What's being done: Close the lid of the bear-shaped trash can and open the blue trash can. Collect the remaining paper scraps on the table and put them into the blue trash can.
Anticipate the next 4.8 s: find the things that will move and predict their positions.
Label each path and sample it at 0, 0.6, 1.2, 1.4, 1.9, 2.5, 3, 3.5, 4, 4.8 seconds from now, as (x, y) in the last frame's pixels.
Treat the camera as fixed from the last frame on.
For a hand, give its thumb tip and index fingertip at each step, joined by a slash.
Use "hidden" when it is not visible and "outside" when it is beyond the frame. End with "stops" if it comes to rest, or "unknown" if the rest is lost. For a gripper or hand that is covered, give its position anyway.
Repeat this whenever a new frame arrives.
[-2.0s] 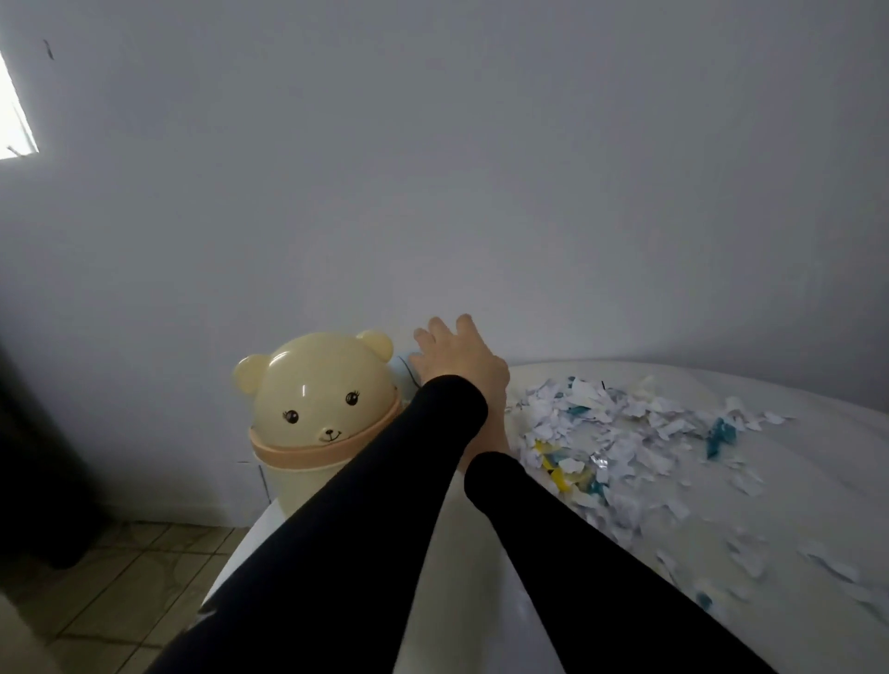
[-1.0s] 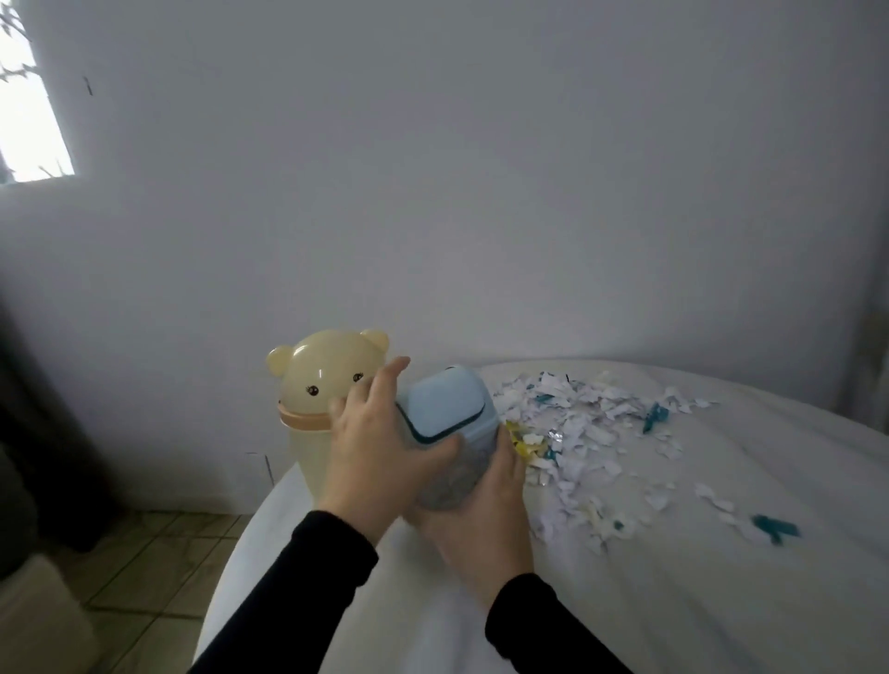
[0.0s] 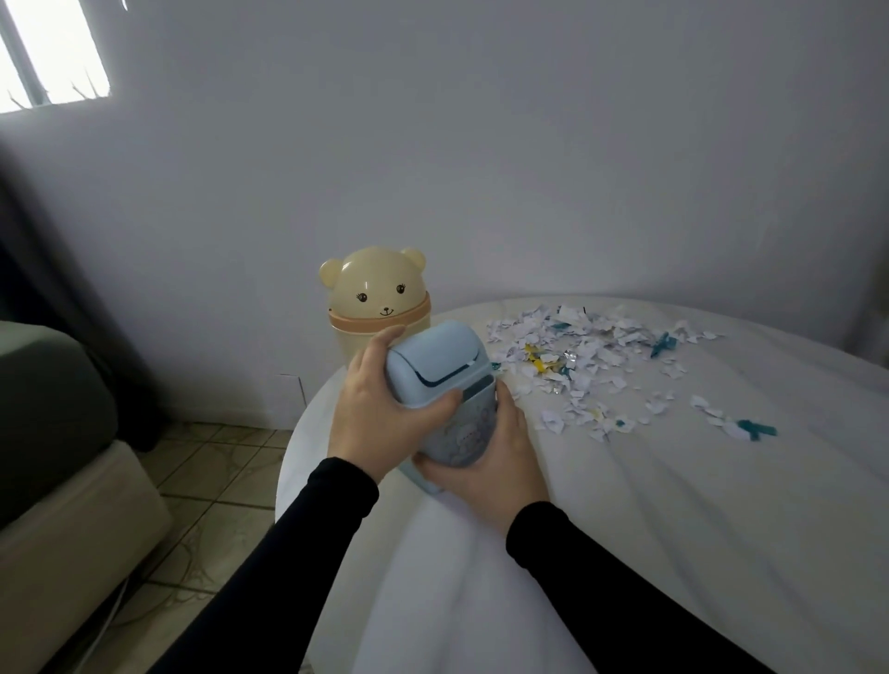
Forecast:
blue trash can body: (456, 434) (457, 428) (462, 426) (462, 427) (390, 429) stops
blue swing lid: (438, 363) (350, 394) (383, 419) (381, 419) (342, 432) stops
bunch of paper scraps with yellow wrapper: (553, 354) (553, 354) (553, 354) (553, 354) (553, 354) (553, 354) (571, 331) (542, 339) (586, 351) (560, 366)
pile of white paper scraps: (593, 361) (593, 361) (593, 361) (593, 361) (593, 361) (599, 353) (605, 353) (606, 379) (593, 395) (589, 419)
left hand: (458, 393)/(408, 325) (369, 407)/(307, 378) (404, 441)/(348, 400) (408, 450)/(336, 386) (647, 431)/(614, 375) (595, 395)/(541, 375) (600, 351)/(563, 337) (607, 300)/(590, 304) (611, 314)/(587, 321) (565, 304)/(534, 302)
right hand: (419, 459)/(484, 369) (438, 472)/(510, 372) (442, 474)/(517, 373) (442, 470)/(521, 373) (651, 431)/(676, 380) (640, 407)/(670, 376) (653, 379)/(692, 360) (668, 320)/(681, 309) (643, 317)/(652, 307) (611, 315)/(619, 303)

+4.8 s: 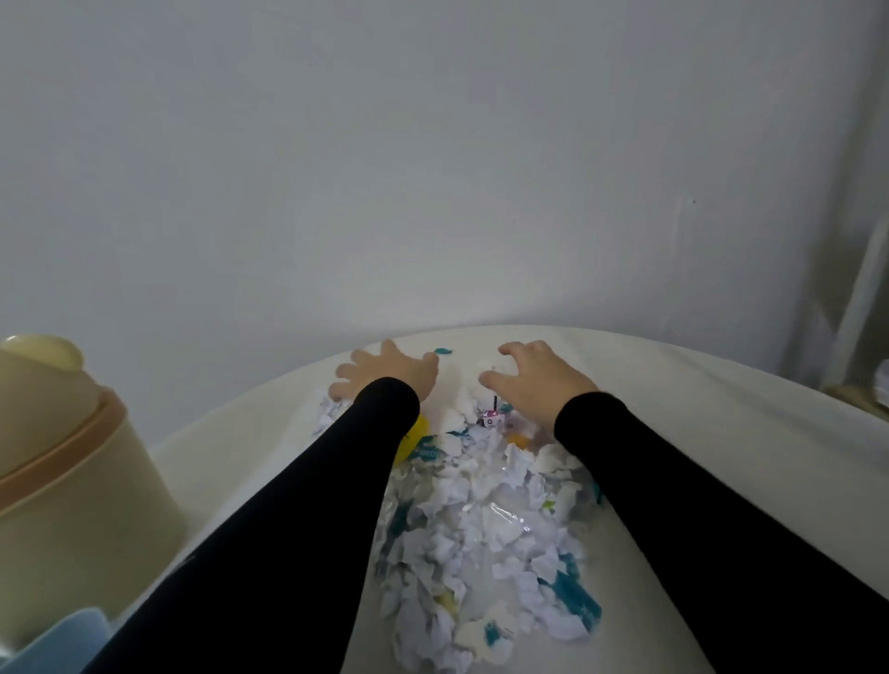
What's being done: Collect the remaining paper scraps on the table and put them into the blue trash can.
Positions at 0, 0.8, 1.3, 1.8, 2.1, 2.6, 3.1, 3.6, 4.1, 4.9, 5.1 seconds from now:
bunch of paper scraps with yellow wrapper: (438, 442) (458, 454) (434, 456) (428, 462) (437, 468) (464, 518) (462, 519) (464, 498) (466, 549) (490, 626) (484, 631)
pile of white paper scraps: (486, 514) (496, 527) (477, 525) (473, 531) (472, 533) (497, 591) (497, 600) (501, 559) (516, 655) outside outside
left hand: (424, 356)/(388, 354) (474, 396)/(480, 410) (352, 379)/(325, 374) (357, 403)/(338, 416) (371, 424)/(374, 430) (375, 474)/(379, 467) (357, 445)/(382, 466) (409, 414)/(420, 399) (427, 461)/(458, 469) outside/(470, 541) outside/(479, 594)
right hand: (485, 371)/(501, 345) (486, 400)/(488, 420) (428, 351)/(429, 344) (412, 359)/(429, 359) (423, 409)/(443, 405) (537, 433)/(528, 423) (550, 423)/(552, 417) (502, 396)/(514, 381) (495, 461)/(484, 458) (513, 644)/(556, 510) (514, 638)/(546, 511)

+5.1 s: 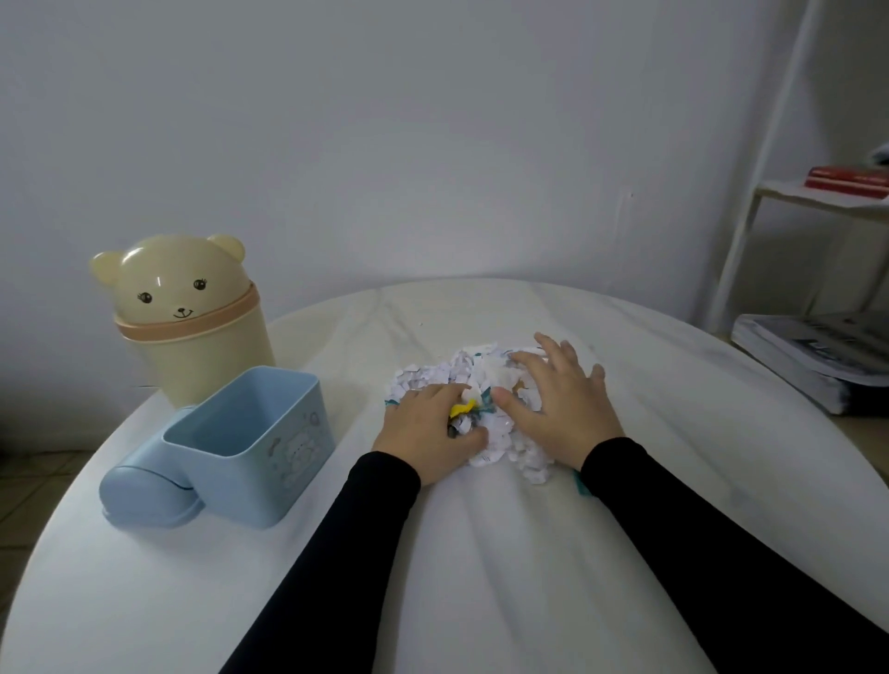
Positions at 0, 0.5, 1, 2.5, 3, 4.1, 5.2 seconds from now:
bunch of paper scraps with yellow wrapper: (475, 399) (477, 398) (464, 394) (366, 289) (244, 295) (248, 321) (270, 366)
pile of white paper scraps: (500, 409) (492, 407) (487, 404) (419, 414) stops
left hand: (483, 425)/(472, 395) (501, 422)/(480, 370) (464, 403)/(460, 375) (368, 292)/(364, 310) (255, 305)/(248, 322) (251, 326)/(265, 313) (272, 370)/(289, 364)
right hand: (491, 390)/(510, 354) (479, 398)/(484, 375) (466, 395)/(471, 364) (502, 279)/(516, 311) (308, 241)/(326, 269) (287, 282)/(295, 316) (293, 332)/(273, 326)

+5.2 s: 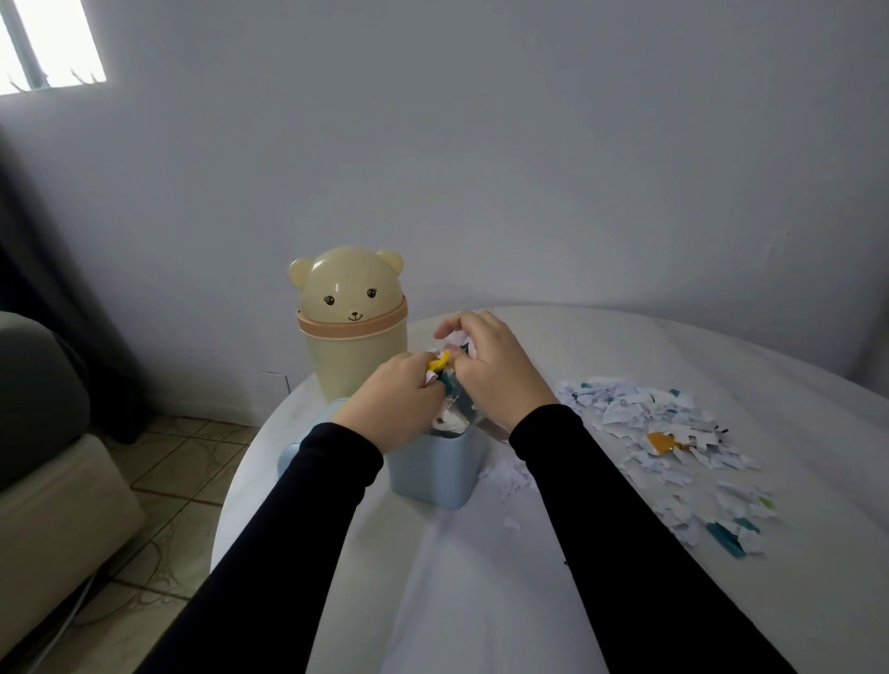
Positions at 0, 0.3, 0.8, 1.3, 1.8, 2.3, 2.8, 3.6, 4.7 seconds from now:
blue trash can body: (438, 459) (438, 459) (438, 459) (438, 459) (438, 459) (448, 437) (444, 428) (440, 435) (440, 419)
bunch of paper scraps with yellow wrapper: (449, 375) (445, 372) (447, 386) (454, 416) (440, 403) stops
left hand: (434, 377)/(445, 374) (441, 380)/(444, 346) (444, 385)/(453, 400) (454, 377)/(449, 388) (468, 375)/(440, 366) (473, 432)/(411, 360) (457, 429)/(410, 348) (454, 427)/(419, 352) (617, 473)/(567, 429)
right hand: (453, 345)/(435, 337) (455, 365)/(431, 345) (466, 341)/(434, 342) (450, 369)/(473, 334) (506, 421)/(495, 372) (478, 302)/(460, 279) (473, 348)/(456, 347) (433, 361)/(442, 389) (619, 462)/(653, 431)

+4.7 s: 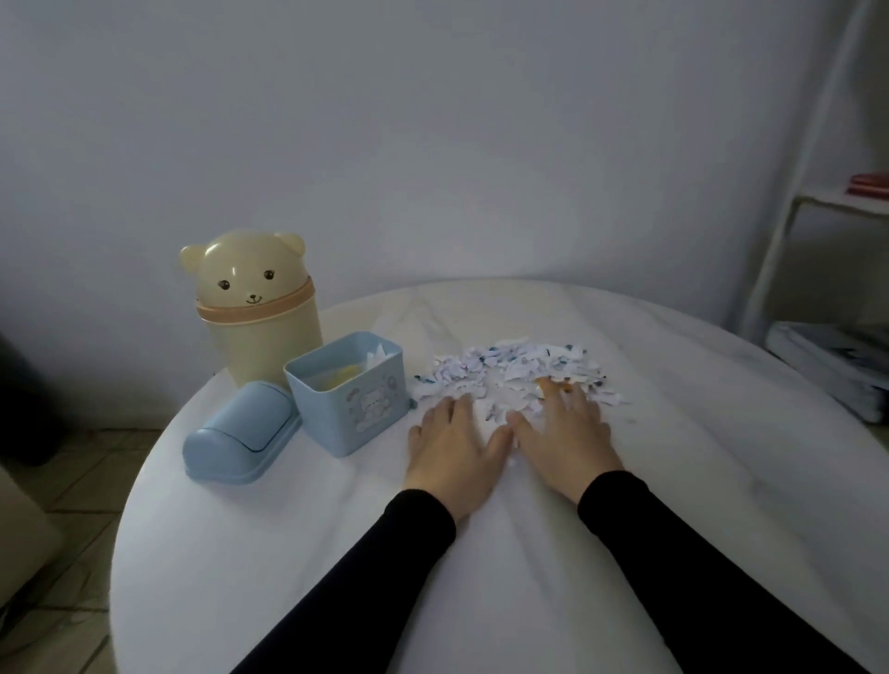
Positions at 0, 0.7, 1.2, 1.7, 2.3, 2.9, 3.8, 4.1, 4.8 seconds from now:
pile of white paper scraps: (511, 389) (527, 386) (521, 389) (520, 395) (522, 390) (528, 403) (518, 397) (515, 389) (515, 357)
left hand: (505, 419)/(467, 387) (502, 344)/(489, 345) (471, 345)/(452, 363) (475, 324)/(473, 320) (484, 319)/(482, 339) (504, 362)/(512, 373) (500, 402)/(486, 386) (483, 382)/(479, 375) (483, 347)/(480, 348)
right hand: (511, 410)/(543, 380) (542, 342)/(547, 336) (524, 345)/(528, 338) (523, 322)/(537, 321) (503, 334)/(505, 325) (516, 361)/(513, 371) (504, 394)/(521, 396) (521, 378)/(540, 389) (538, 330)/(562, 365)

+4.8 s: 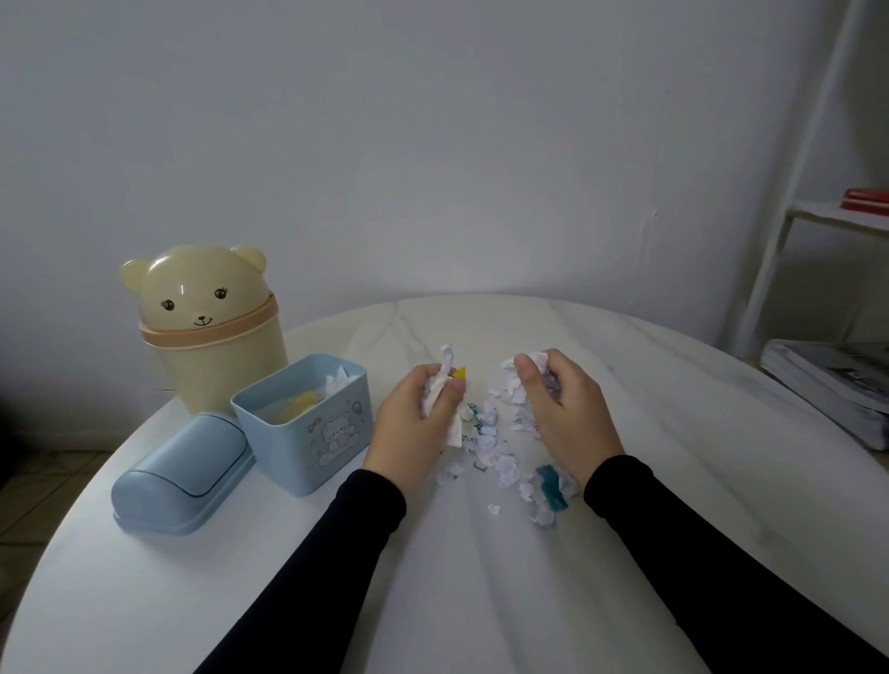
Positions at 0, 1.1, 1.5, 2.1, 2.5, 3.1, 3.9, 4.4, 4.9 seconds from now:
pile of white paper scraps: (486, 396) (342, 289) (292, 308) (306, 330) (303, 351) (308, 379) (331, 377) (329, 394) (320, 402)
left hand: (458, 375)/(455, 375) (326, 276)/(331, 302) (282, 300)/(288, 324) (298, 326)/(310, 317) (290, 331)/(293, 311) (294, 335)/(307, 341) (338, 341)/(314, 351) (320, 366)/(333, 361) (324, 369)/(323, 393)
right hand: (519, 357)/(546, 395) (370, 230)/(367, 271) (307, 258)/(305, 296) (318, 299)/(312, 324) (321, 317)/(326, 347) (311, 366)/(318, 378) (338, 344)/(345, 332) (330, 374)/(322, 359) (325, 383)/(355, 353)

